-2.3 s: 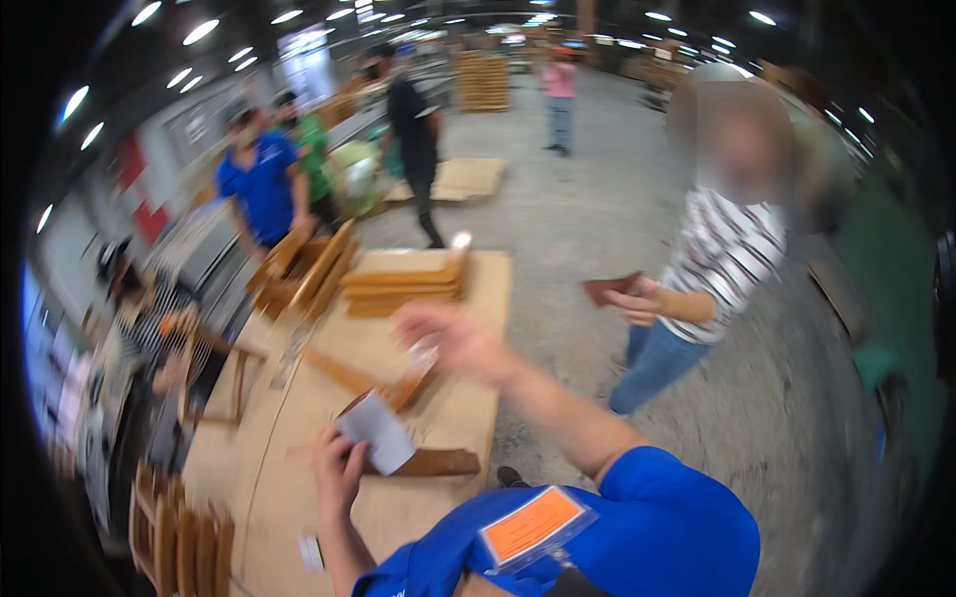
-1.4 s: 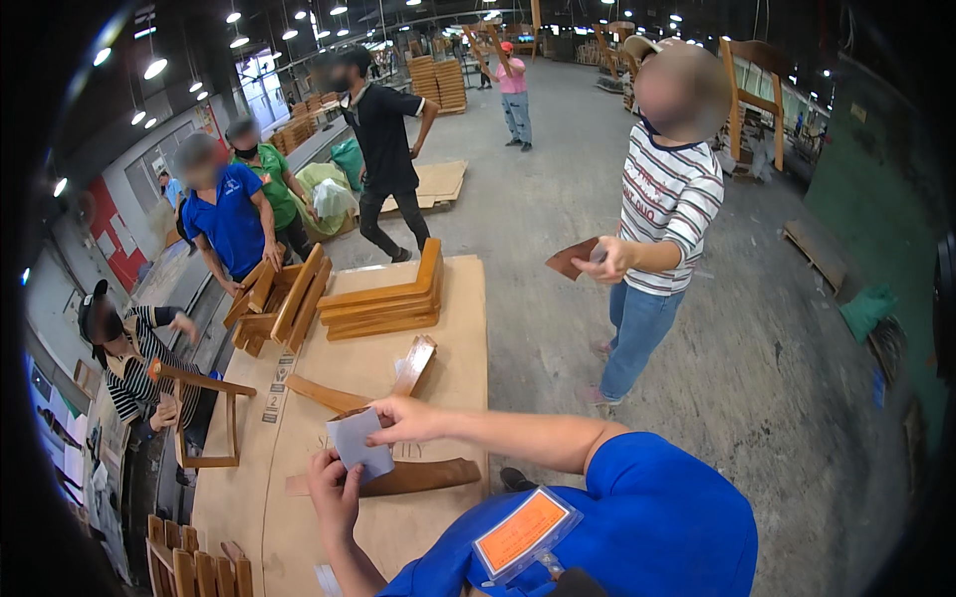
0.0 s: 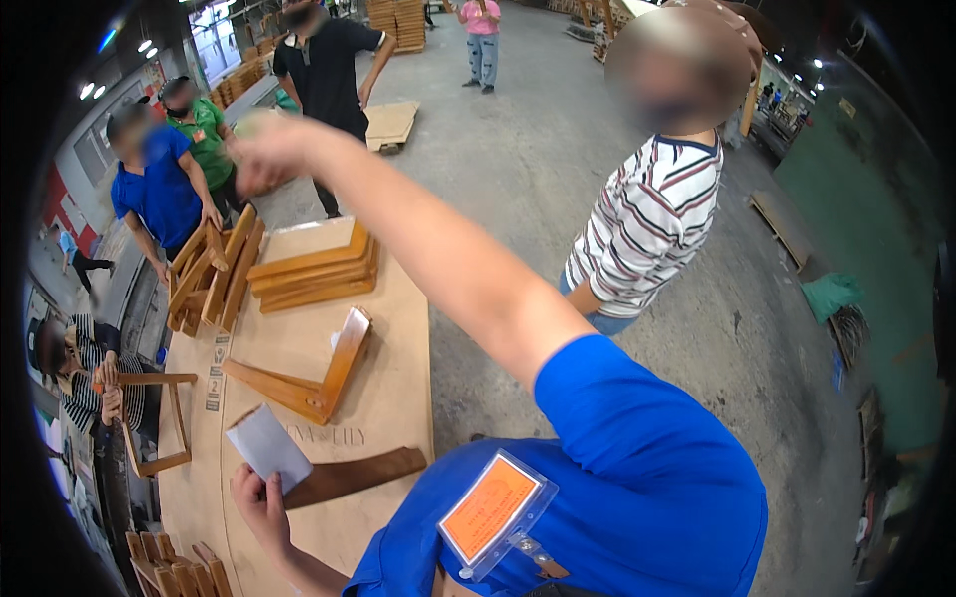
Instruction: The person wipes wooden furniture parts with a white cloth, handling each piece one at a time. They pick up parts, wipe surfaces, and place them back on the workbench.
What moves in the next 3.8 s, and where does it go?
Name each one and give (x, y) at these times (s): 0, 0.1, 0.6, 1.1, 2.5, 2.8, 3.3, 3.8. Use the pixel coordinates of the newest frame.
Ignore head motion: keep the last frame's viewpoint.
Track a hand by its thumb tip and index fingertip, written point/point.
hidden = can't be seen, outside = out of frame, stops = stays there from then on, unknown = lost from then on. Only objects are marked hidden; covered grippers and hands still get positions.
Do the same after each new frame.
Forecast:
white folded cloth: (269, 446) (268, 445) (262, 443) (267, 446) (276, 452) (283, 460) (324, 504) (316, 513)
wooden chair frame with curved rail: (341, 476) (340, 476) (336, 477) (339, 481) (329, 492) (335, 496) (349, 493) (343, 490)
left hand: (276, 478)/(271, 474) (273, 476)/(270, 473) (272, 470)/(273, 468) (276, 473)/(276, 472) (286, 481)/(281, 481) (288, 484)/(284, 484) (261, 486)/(238, 457) (223, 525)/(214, 458)
right hand: (213, 324)/(204, 319) (237, 254)/(233, 247) (518, 420)/(530, 425) (526, 431)/(544, 438) (408, 446)/(386, 415) (293, 462)/(272, 440) (334, 499)/(322, 495) (318, 513)/(311, 509)

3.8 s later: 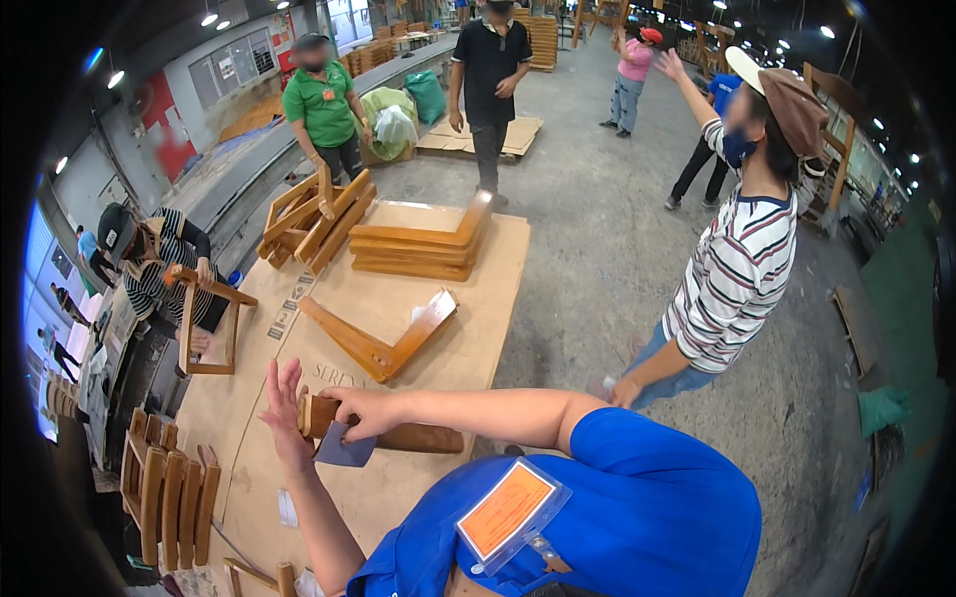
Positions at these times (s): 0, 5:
white folded cloth: (345, 445) (353, 421)
right hand: (348, 445)/(342, 440) (354, 414)/(351, 410)

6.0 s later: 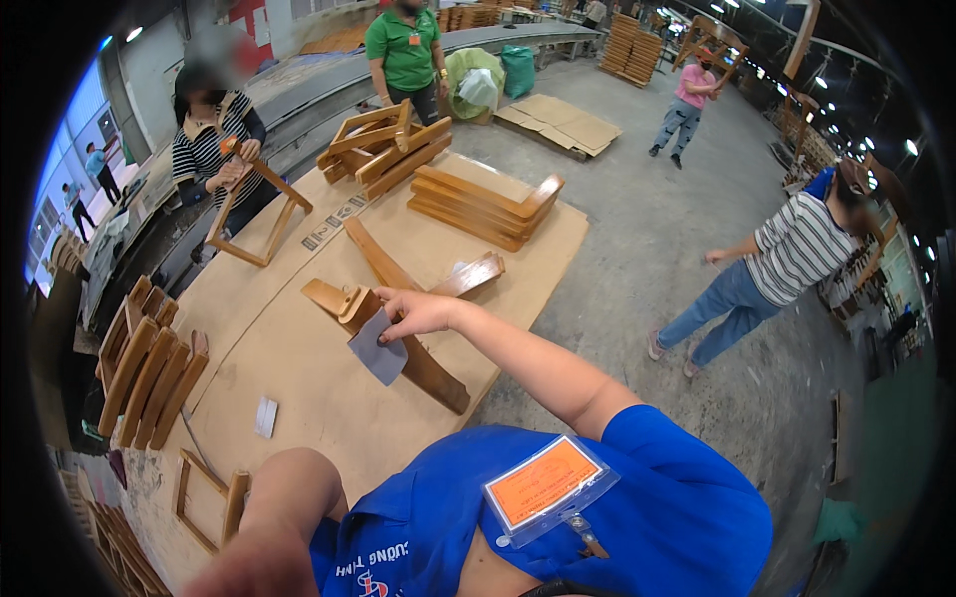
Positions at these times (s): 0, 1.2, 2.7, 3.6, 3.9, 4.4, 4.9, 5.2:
white folded cloth: (378, 349) hidden (408, 321) (372, 383) (417, 401) (443, 391) (503, 394) (495, 393)
wooden chair frame with curved rail: (411, 355) (398, 339) (383, 356) (334, 375) (356, 378) (367, 373) stops
right hand: (385, 344)/(372, 336) (605, 454)/(605, 455) (428, 331)/(401, 311) (387, 389)/(364, 373) (415, 412)/(397, 389) (454, 398)/(441, 387) (509, 402)/(499, 392) (499, 401)/(490, 388)

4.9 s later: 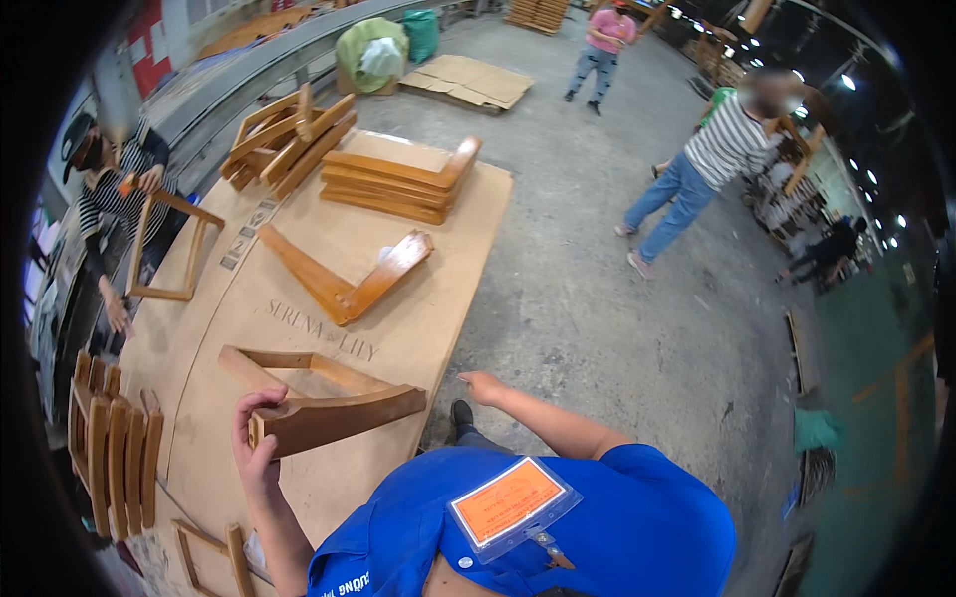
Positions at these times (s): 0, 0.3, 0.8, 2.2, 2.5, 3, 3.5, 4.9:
white folded cloth: (462, 378) (454, 381) (436, 369) (439, 367) (525, 283) (463, 364) (472, 377) (514, 352)
wooden chair frame with curved rail: (326, 403) (323, 403) (322, 406) (324, 383) (365, 357) (364, 381) (359, 381) (359, 372)
left hand: (274, 442)/(260, 394) (280, 433)/(257, 390) (297, 393)/(273, 371) (249, 392)/(239, 373) (337, 379)/(316, 370) (355, 375)/(335, 367) (345, 361)/(329, 349) (347, 363)/(329, 353)
right hand: (470, 385)/(457, 377) (460, 389)/(448, 376) (434, 380)/(424, 366) (430, 358)/(429, 355) (534, 264)/(522, 261) (460, 348)/(455, 347) (461, 373)/(463, 368) (510, 363)/(504, 349)

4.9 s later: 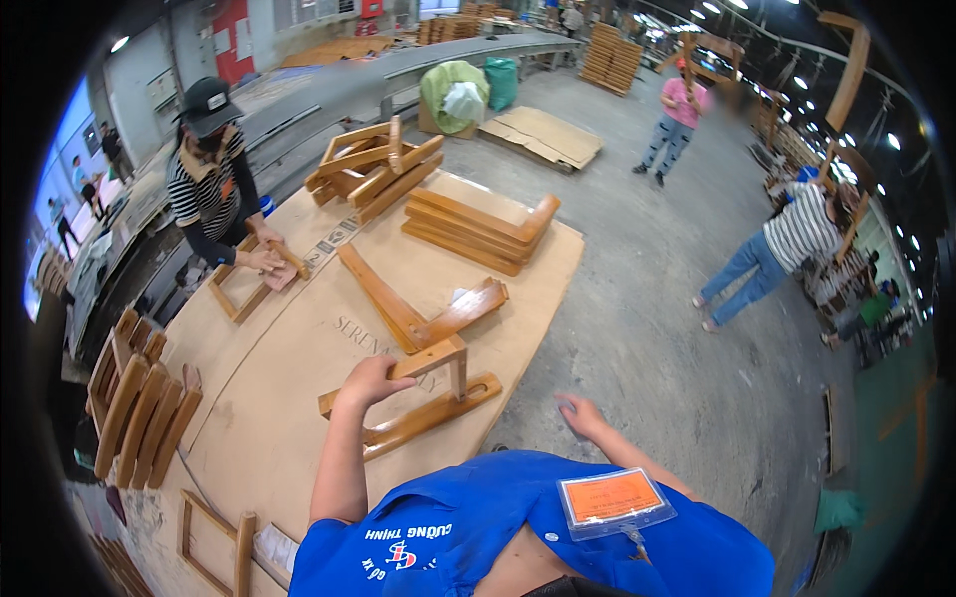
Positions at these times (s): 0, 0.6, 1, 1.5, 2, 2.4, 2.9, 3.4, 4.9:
white folded cloth: (566, 401) (487, 372) (423, 345) (423, 346) (418, 344) (569, 381) (614, 431) (622, 414) (471, 380)
wooden chair frame with curved rail: (423, 396) (404, 416) (404, 416) (404, 416) (404, 416) (414, 403) (456, 381) (410, 401) (416, 390)
left hand: (414, 386)/(396, 373) (435, 434)/(432, 404) outside outside (389, 359)/(382, 341) (374, 368)/(365, 377) (408, 345)/(389, 358) (390, 349)/(375, 375) (429, 334)/(412, 355)
right hand: (561, 411)/(557, 398) (421, 360)/(405, 337) (422, 357)/(410, 339) (425, 356)/(414, 338) (414, 366)/(402, 334) (564, 395)/(568, 377) (615, 435)/(612, 433) (620, 424)/(617, 416) (479, 391)/(459, 386)

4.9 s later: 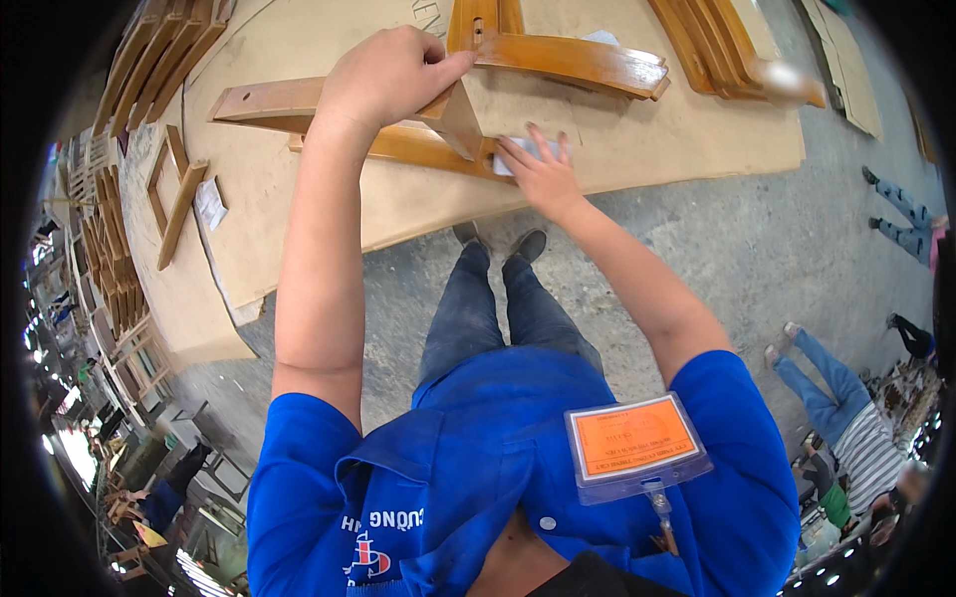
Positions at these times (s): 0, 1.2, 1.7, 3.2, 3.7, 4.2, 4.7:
white folded cloth: (526, 154) (631, 330) (615, 300) (603, 195) (617, 191) (605, 175) (607, 349)
wooden chair frame with curved rail: (396, 127) (416, 152) (479, 122) (461, 141) (461, 143) (461, 137) (435, 156)
left hand: (467, 59)/(427, 72) (435, 126)/(436, 88) (384, 112)/(383, 83) (398, 135)/(377, 112) (398, 136)/(379, 112) (394, 136)/(374, 113) (414, 140)/(393, 108)
right hand: (523, 174)/(504, 148) (623, 330)/(629, 326) (616, 294)/(625, 289) (579, 206)/(577, 174) (607, 199)/(601, 168) (605, 186)/(601, 155) (602, 352)/(606, 346)

